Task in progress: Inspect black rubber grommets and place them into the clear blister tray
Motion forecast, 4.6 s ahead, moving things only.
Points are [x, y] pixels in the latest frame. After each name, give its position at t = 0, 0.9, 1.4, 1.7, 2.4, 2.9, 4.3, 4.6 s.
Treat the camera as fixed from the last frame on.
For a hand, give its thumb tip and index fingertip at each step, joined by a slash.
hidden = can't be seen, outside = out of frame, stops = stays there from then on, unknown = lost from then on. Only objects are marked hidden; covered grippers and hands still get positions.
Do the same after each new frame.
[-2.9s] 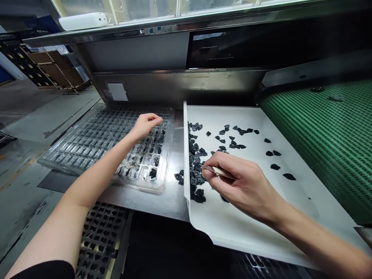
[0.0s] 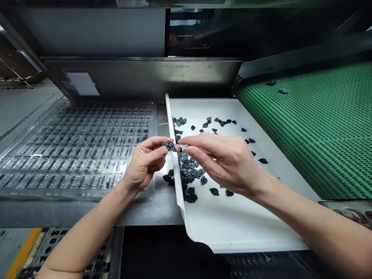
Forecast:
craft knife with a pale handle: [187, 147] [183, 153] [182, 153] [182, 152] [181, 153] [181, 153] [204, 144] [198, 153]
black rubber grommet: [170, 146] [170, 149] [169, 149] [169, 150] [168, 150] [168, 151] [167, 151] [142, 121]
left hand: [168, 147]/[172, 140] [167, 147]/[170, 146] [167, 148]/[169, 147] [167, 148]/[169, 148] [165, 149]/[167, 148] [166, 149]/[167, 149] [164, 146]/[169, 145] [140, 121]/[143, 118]
right hand: [188, 148]/[180, 144] [184, 154]/[175, 141] [183, 155]/[173, 141] [185, 153]/[173, 143] [185, 154]/[173, 141] [186, 153]/[173, 142] [192, 144]/[185, 126] [190, 151]/[179, 133]

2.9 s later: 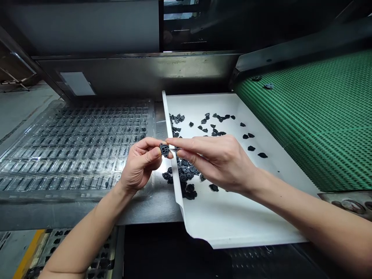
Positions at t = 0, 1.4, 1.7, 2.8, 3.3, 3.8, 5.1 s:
craft knife with a pale handle: [177, 150] [200, 140] [194, 150] [277, 186] hidden hidden hidden
black rubber grommet: [164, 150] [164, 149] [138, 120] hidden hidden hidden hidden
left hand: [162, 147]/[163, 147] [161, 144]/[165, 143] [136, 120]/[139, 116] [189, 111]/[187, 111] [225, 127]/[222, 121] [222, 131]/[216, 124] [222, 132]/[218, 131]
right hand: [182, 151]/[169, 140] [189, 141]/[180, 123] [186, 149]/[175, 130] [251, 197]/[220, 159] unknown

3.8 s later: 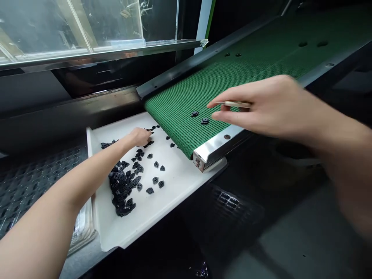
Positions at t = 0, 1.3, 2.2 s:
craft knife with a pale handle: [235, 105] hidden [196, 115]
black rubber grommet: [195, 114] hidden [189, 119]

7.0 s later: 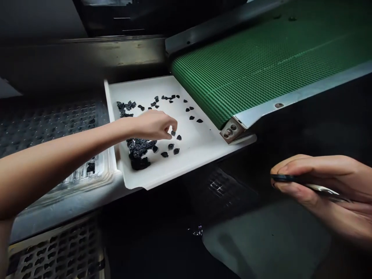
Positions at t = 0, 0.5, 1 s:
left hand: [171, 137]/[174, 133] [176, 136]/[179, 137] [169, 122]/[168, 126]

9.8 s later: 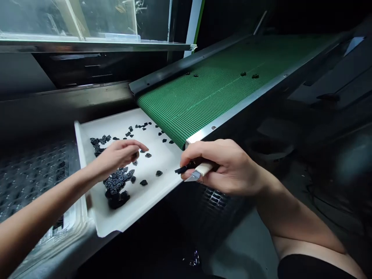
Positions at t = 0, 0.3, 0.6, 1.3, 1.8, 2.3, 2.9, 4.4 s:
craft knife with a pale handle: [201, 171] [141, 163] [99, 161] [107, 137] [110, 136] [102, 137] [96, 146] [99, 153]
black rubber grommet: [182, 170] [129, 164] [82, 173] [99, 146] [96, 149] [92, 152] [84, 152] [84, 153]
left hand: [139, 149]/[145, 152] [96, 145]/[106, 158] [86, 148]/[101, 160] [89, 147]/[102, 144] [87, 148]/[92, 156] [90, 147]/[97, 151] [78, 147]/[91, 147] [80, 151]/[89, 146]
right hand: [184, 172]/[184, 168] [132, 170]/[131, 166] [102, 162]/[93, 163] [99, 145]/[93, 143] [94, 148]/[96, 146] [87, 147]/[85, 148] [100, 147]/[86, 139] [102, 152]/[92, 143]

